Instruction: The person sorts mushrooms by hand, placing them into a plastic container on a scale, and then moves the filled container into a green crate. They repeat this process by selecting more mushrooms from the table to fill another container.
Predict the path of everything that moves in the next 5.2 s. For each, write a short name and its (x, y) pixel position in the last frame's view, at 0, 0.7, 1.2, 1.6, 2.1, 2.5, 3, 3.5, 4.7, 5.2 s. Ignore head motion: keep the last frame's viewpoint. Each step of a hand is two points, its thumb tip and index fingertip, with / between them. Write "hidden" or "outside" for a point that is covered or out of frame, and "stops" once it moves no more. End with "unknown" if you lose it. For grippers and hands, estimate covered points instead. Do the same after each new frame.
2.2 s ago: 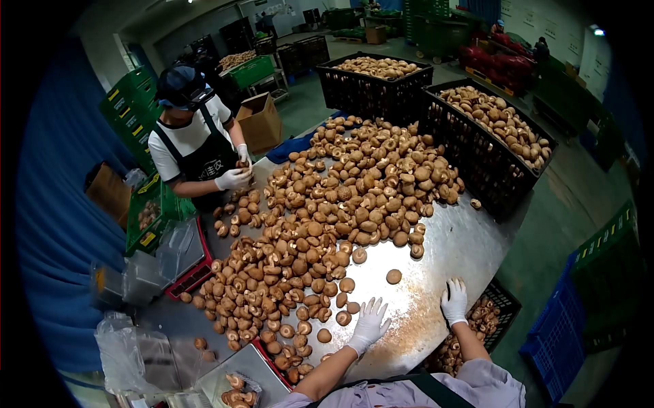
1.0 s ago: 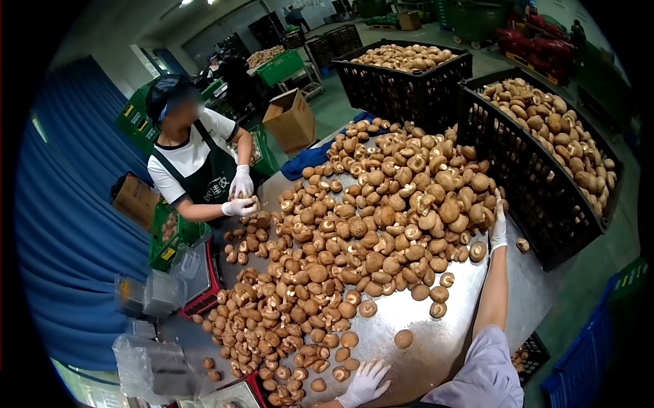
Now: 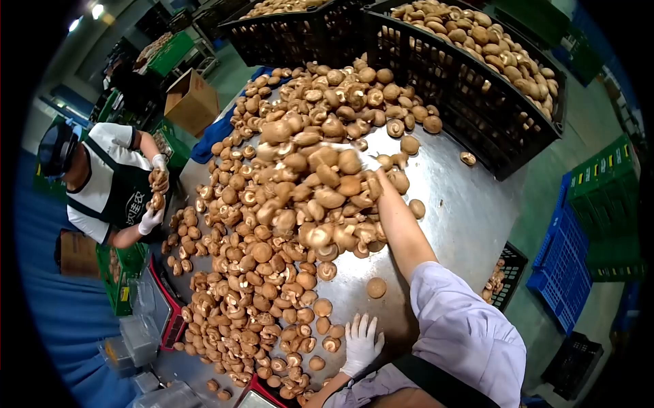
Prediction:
heap of brown mushrooms: (322, 194) (287, 257) (280, 297) (280, 297) (290, 286) (286, 282) (283, 270) stops
round brown mushroom: hidden hidden hidden hidden hidden hidden (385, 270) (391, 290) stops
left hand: (381, 335)/(375, 319) (379, 336)/(372, 322) (378, 335)/(370, 321) (379, 334)/(371, 319) (378, 334)/(370, 319) (372, 341)/(366, 329) (356, 364)/(352, 357) (359, 333)/(334, 315) (336, 365)/(325, 346) (328, 367)/(323, 358)
right hand: (339, 153)/(332, 148) (252, 234)/(254, 212) (240, 281)/(234, 265) (375, 186)/(383, 170) (339, 241)/(340, 220) (334, 287)/(325, 261) (387, 277)/(393, 252) (393, 296)/(394, 281) stops

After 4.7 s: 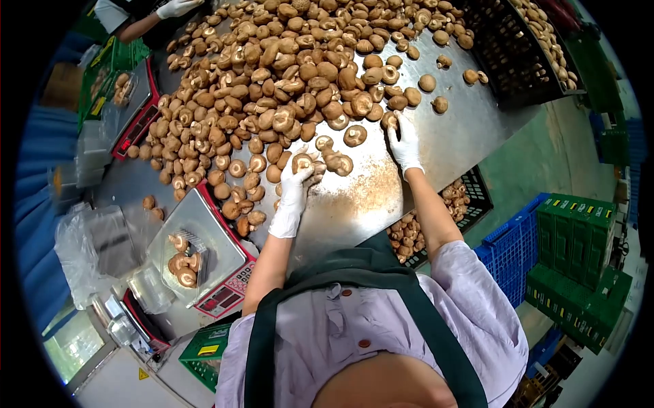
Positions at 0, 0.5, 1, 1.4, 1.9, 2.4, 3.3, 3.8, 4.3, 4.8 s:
small brown mushroom: (302, 163) (292, 175) (297, 171) hidden hidden hidden hidden hidden hidden hidden
handful of brown mushrooms: (333, 160) (333, 160) (333, 160) (329, 155) (304, 185) (296, 191) (294, 193) (293, 218) (316, 199) (306, 220)
brown shiitake mushroom: (343, 165) (343, 165) (343, 165) (343, 165) (343, 165) (343, 165) (343, 165) (339, 172) (333, 206) (309, 202)
left hand: (311, 166)/(305, 147) (296, 174)/(296, 162) (388, 206)/(394, 182) (328, 158)/(322, 151) (302, 186)/(298, 177) (291, 195)/(285, 182) (287, 197)/(285, 184) (276, 198)/(289, 200) (326, 210)/(310, 183) (299, 203)/(310, 188)
right hand: (389, 127)/(397, 113) (391, 127)/(397, 113) (391, 128)/(397, 113) (391, 128)/(398, 113) (336, 175)/(339, 154) (349, 161)/(347, 165) (397, 194)/(410, 196) (341, 181)/(338, 161) (327, 194)/(322, 193) (353, 152)/(361, 133)

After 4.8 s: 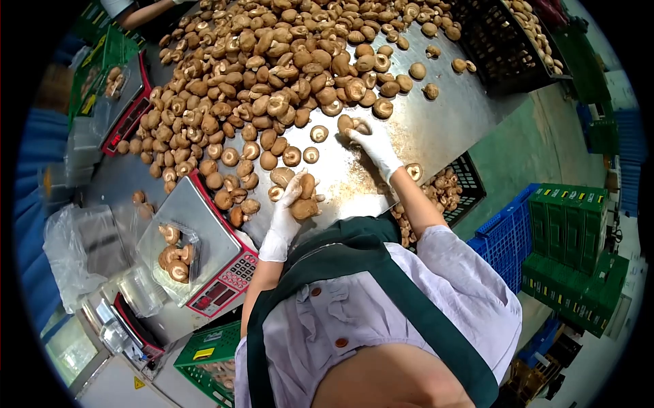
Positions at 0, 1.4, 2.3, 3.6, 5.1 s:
handful of brown mushrooms: (304, 204) (309, 207) (269, 224) (167, 264) hidden
large brown mushroom: (347, 125) (310, 170) (257, 192) (240, 219) hidden
left hand: (296, 186)/(306, 172) (303, 184)/(305, 171) (255, 211)/(263, 189) (238, 241)/(213, 232) (169, 262)/(156, 254)
right hand: (348, 136)/(356, 117) (325, 170)/(311, 161) (269, 209)/(251, 176) (260, 218)/(248, 203) (311, 188)/(307, 162)

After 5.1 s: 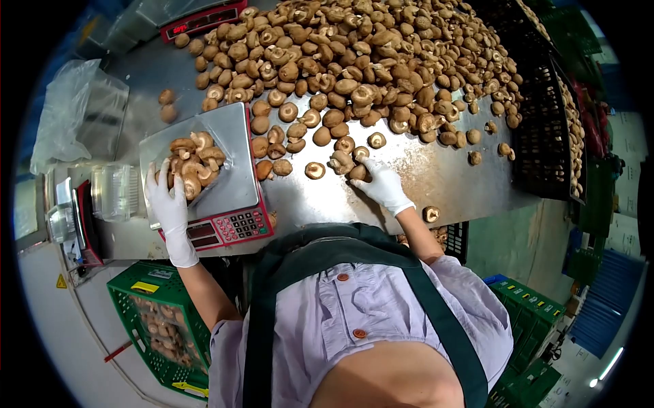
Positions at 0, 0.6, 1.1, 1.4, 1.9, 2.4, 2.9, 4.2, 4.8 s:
large brown mushroom: hidden hidden (360, 95) (338, 109) (274, 135) (270, 153) (294, 139) hidden hidden
large brown mushroom: hidden hidden hidden hidden hidden hidden hidden (426, 123) (405, 129)
small white-stemmed mushroom: (430, 214) (430, 214) hidden hidden hidden hidden hidden (446, 185) hidden
left hand: (175, 176)/(165, 160) (179, 176)/(166, 158) (188, 178)/(175, 166) (197, 179)/(171, 162) (188, 189)/(173, 176) (267, 184)/(264, 176) (285, 204)/(292, 186) (333, 195)/(335, 186) (330, 187)/(332, 174)
right hand: (352, 182)/(360, 158) (357, 160)/(362, 142) (359, 107)/(365, 81) (343, 117)/(339, 97) (280, 158)/(278, 110) (278, 177)/(275, 132) (299, 150)/(292, 133) (442, 193)/(448, 177) (418, 137)/(414, 118)

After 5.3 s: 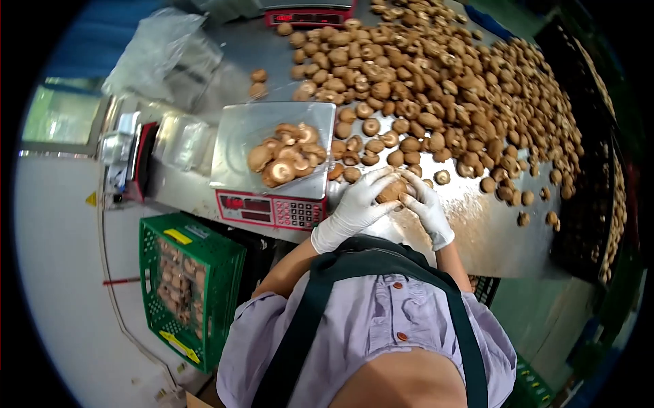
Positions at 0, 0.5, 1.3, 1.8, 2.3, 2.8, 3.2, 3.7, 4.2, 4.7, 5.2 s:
clear plastic clamshell of mushrooms: (287, 155) (287, 155) (294, 149) (281, 155) (286, 157) (307, 193) (306, 198) (280, 190) (170, 295) (167, 279) hidden
large brown mushroom: (390, 190) (288, 140) (295, 141) (290, 143) (302, 149) hidden hidden hidden hidden hidden hidden
left hand: (395, 205)/(394, 176) (299, 150)/(278, 125) (225, 108)/(229, 108) (256, 178)/(235, 156) (261, 195)/(259, 191) (279, 197)/(259, 180) (278, 199)/(253, 184) (255, 229)/(254, 190) (162, 308)/(167, 303) (174, 266)/(167, 265) (190, 157)/(189, 150)
right hand: (401, 198)/(399, 171) (389, 195)/(384, 181) (384, 176)/(379, 167) (349, 148)/(350, 132) (334, 166)/(333, 161) (356, 165)/(349, 161) (357, 168)/(349, 166) (311, 225)/(308, 203) (339, 221)/(338, 220) (363, 202)/(364, 201) (400, 196)/(402, 195)

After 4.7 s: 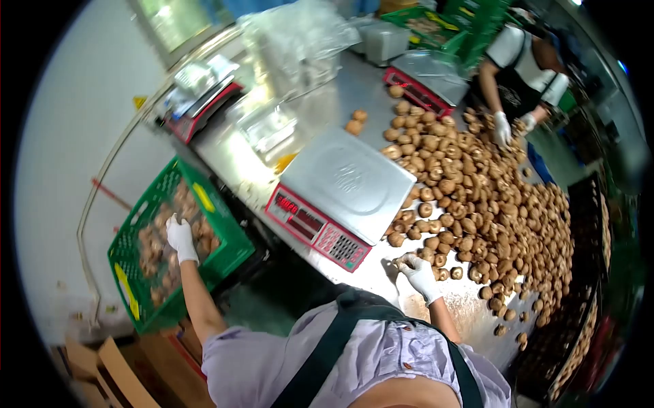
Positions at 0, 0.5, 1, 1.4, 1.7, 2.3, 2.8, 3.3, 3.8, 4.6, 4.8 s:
empty clear plastic clamshell: (268, 126) (268, 126) (268, 119) (295, 132) (327, 164) (349, 167) (343, 171) stops
heap of brown mushrooms: (480, 209) (480, 209) (480, 209) (480, 209) (480, 209) (480, 209) (480, 209) (480, 209) (480, 209) (480, 209) (481, 226)
left hand: (182, 221)/(174, 215) (266, 140)/(267, 133) (259, 133)/(257, 128) (291, 157)/(287, 154) (327, 196)/(321, 189) (354, 187)/(354, 177) (413, 242)/(417, 238) (416, 245)/(420, 241) (421, 251)/(424, 247) (450, 269)/(465, 254) (437, 262)/(442, 252)
right hand: (399, 264)/(398, 264) (427, 272)/(426, 272) (431, 274)/(428, 275) (432, 272)/(429, 272) (431, 271)/(430, 270) (430, 271)/(428, 273) (474, 290)/(470, 287) (502, 324)/(504, 327) (502, 301)/(503, 302) (497, 281)/(505, 270) (518, 265)/(523, 260)

